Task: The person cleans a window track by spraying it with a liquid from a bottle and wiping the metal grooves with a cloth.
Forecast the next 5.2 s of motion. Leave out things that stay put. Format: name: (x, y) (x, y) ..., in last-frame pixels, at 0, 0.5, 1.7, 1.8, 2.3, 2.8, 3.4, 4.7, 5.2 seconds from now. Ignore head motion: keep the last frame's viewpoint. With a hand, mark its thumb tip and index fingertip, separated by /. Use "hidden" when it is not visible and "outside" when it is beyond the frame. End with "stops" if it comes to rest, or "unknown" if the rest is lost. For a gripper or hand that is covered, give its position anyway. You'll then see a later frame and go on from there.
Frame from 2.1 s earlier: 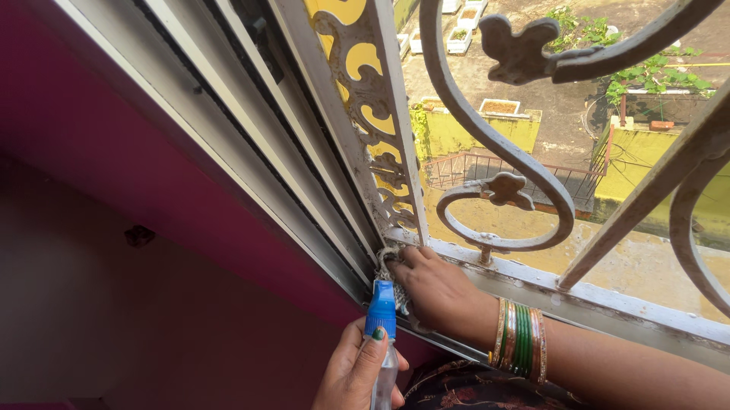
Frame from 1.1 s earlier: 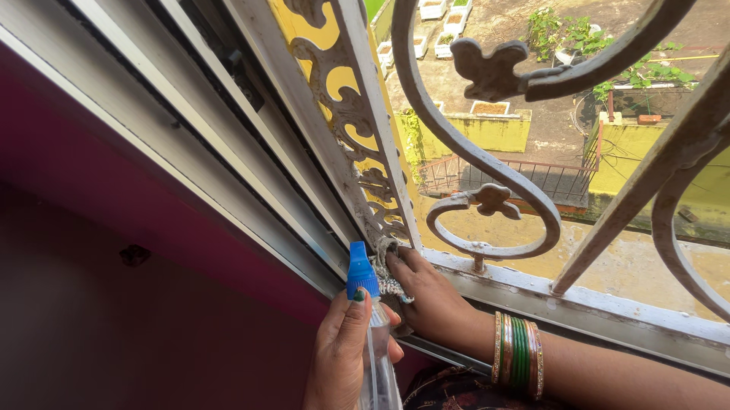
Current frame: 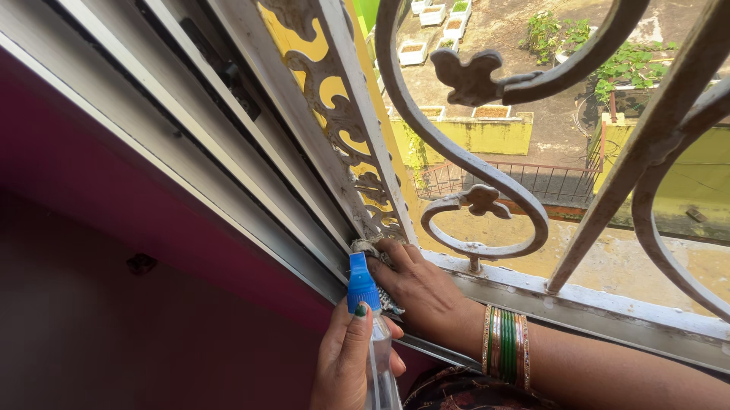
clear spray bottle with blue nozzle: (379, 353) (377, 351) (372, 359) (369, 359) (370, 361) (372, 356) (373, 370) (363, 399) (361, 405)
frayed grey-white cloth: (378, 279) (382, 278) (382, 283) (383, 281) (397, 290) (395, 297) (394, 307) (391, 305) (379, 305)
left hand: (357, 304)/(378, 293) (357, 306)/(378, 300) (353, 312)/(374, 312) (349, 312)/(372, 312) (348, 314)/(370, 308) (353, 310)/(379, 309) (357, 323)/(381, 313) (348, 351)/(373, 348) (345, 354)/(369, 350)
right hand: (392, 304)/(364, 258) (403, 300)/(373, 265) (396, 301)/(392, 277) (404, 300)/(400, 282) (424, 308)/(419, 298) (414, 314)/(402, 294) (414, 312)/(389, 297) (418, 315)/(390, 306) (405, 323)/(373, 299)

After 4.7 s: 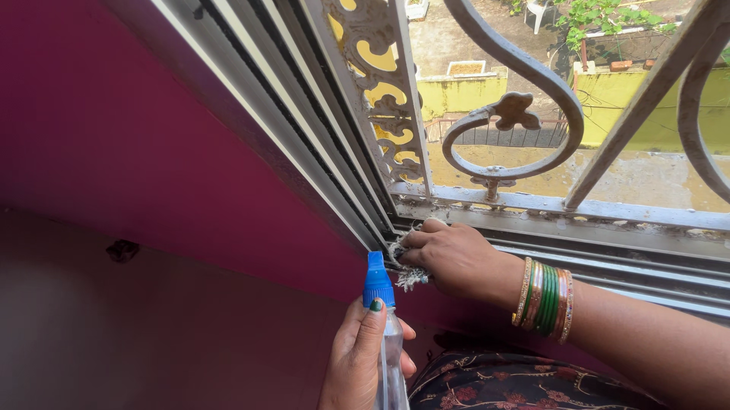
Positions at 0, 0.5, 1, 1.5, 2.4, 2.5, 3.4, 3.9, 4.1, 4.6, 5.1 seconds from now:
clear spray bottle with blue nozzle: (390, 347) (389, 353) (371, 355) (370, 358) (375, 360) (381, 356) (373, 385) (378, 397) (380, 405) outside outside
frayed grey-white cloth: (406, 262) (395, 262) (376, 251) (381, 277) (415, 281) (416, 283) (390, 274) (397, 270) (411, 271) (418, 278) (388, 259)
left hand: (373, 302)/(394, 302) (370, 304)/(390, 303) (347, 313)/(366, 302) (344, 318)/(363, 304) (355, 308)/(385, 328) (361, 306)/(391, 315) (353, 336)/(382, 337) (359, 346)/(389, 347) (361, 350)/(393, 356) (369, 368)/(398, 354) (388, 395)/(411, 373)
right hand: (433, 269)/(405, 264) (422, 278)/(388, 257) (401, 281)/(374, 241) (407, 287)/(374, 267) (444, 279)/(406, 276) (441, 284)/(405, 277) (401, 280)/(386, 267) (405, 271)/(388, 261) (428, 273)/(407, 263) (428, 277)/(414, 270) (403, 251)/(387, 240)

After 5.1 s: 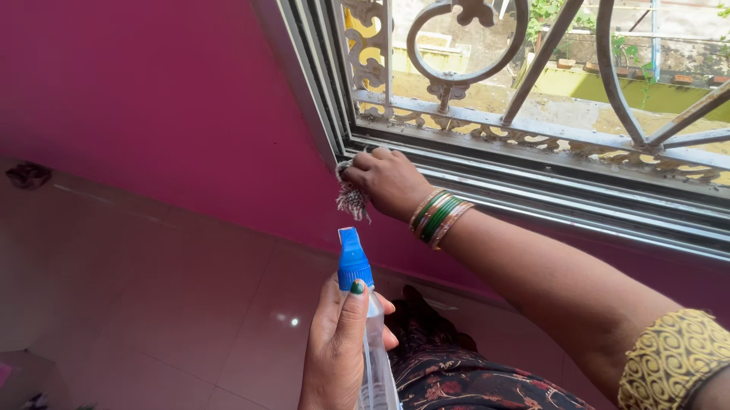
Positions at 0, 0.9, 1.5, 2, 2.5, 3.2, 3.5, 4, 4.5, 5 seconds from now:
clear spray bottle with blue nozzle: (372, 334) (390, 339) (400, 339) (420, 328) (448, 318) (455, 327) (459, 331) (425, 348) (398, 352) (396, 340)
frayed grey-white cloth: (350, 192) (389, 192) (373, 187) (389, 204) (392, 205) (384, 197) (405, 210) (351, 191) (356, 200) (349, 192)
left hand: (354, 280)/(373, 274) (376, 289)/(386, 273) (386, 289)/(390, 271) (406, 278)/(401, 266) (431, 268)/(420, 260) (439, 274)/(429, 268) (440, 279)/(428, 272) (405, 298)/(395, 291) (379, 299)/(376, 294) (377, 289)/(378, 289)
right hand: (364, 185)/(350, 175) (398, 188)/(386, 181) (383, 182)/(375, 178) (400, 200)/(390, 194) (405, 199)/(391, 194) (395, 190)/(388, 178) (417, 201)/(413, 191) (360, 184)/(354, 173) (363, 194)/(355, 184) (364, 184)/(361, 176)

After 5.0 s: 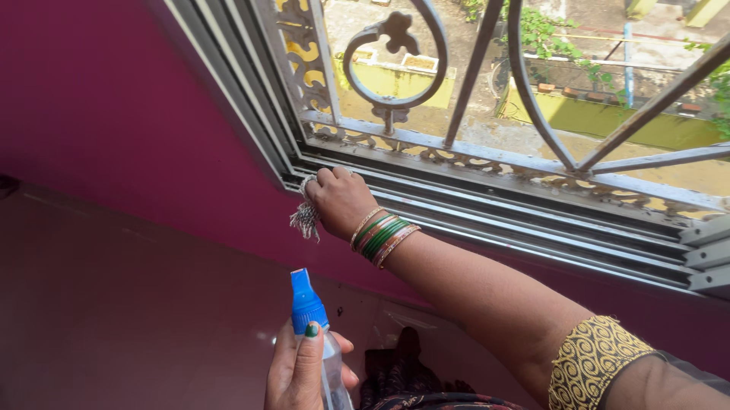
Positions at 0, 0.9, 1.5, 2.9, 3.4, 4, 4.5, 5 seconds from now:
clear spray bottle with blue nozzle: (330, 367) (310, 245) (314, 244) (305, 251) (299, 280) (319, 296) (336, 300) (345, 304)
frayed grey-white cloth: (306, 211) (329, 221) (338, 222) (328, 229) (310, 204) (325, 205) (341, 206) (382, 223)
left hand: (312, 315)/(321, 312) (327, 208)/(307, 189) (333, 197)/(307, 192) (321, 202)/(299, 195) (302, 225)/(305, 222) (324, 238)/(328, 238) (342, 245)/(345, 244) (353, 247)/(356, 249)
right hand: (321, 204)/(319, 195) (334, 214)/(337, 209) (346, 216)/(346, 210) (329, 233)/(328, 213) (313, 213)/(313, 201) (330, 211)/(332, 201) (346, 212)/(347, 204) (384, 227)/(380, 206)

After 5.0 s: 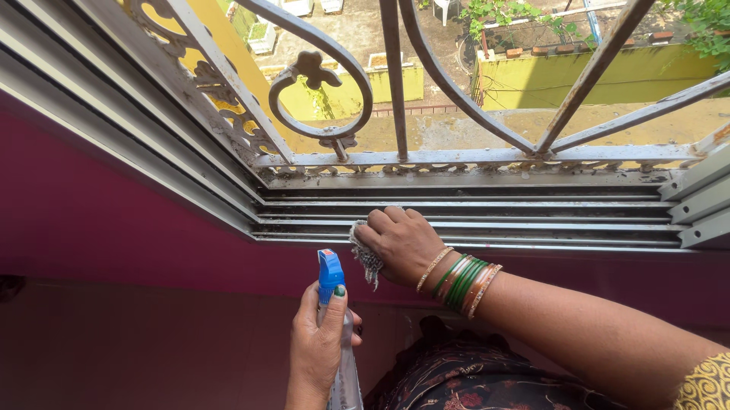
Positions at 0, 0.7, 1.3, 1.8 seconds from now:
clear spray bottle with blue nozzle: (343, 345) (378, 337) (400, 333) (408, 320)
frayed grey-white cloth: (365, 251) (390, 253) (400, 239) (443, 247)
left hand: (339, 286)/(345, 284) (378, 280)/(380, 278) (401, 279)/(403, 276) (387, 262)/(407, 259)
right hand: (367, 254)/(359, 235) (395, 259)/(384, 235) (403, 253)/(398, 234) (442, 250)/(436, 231)

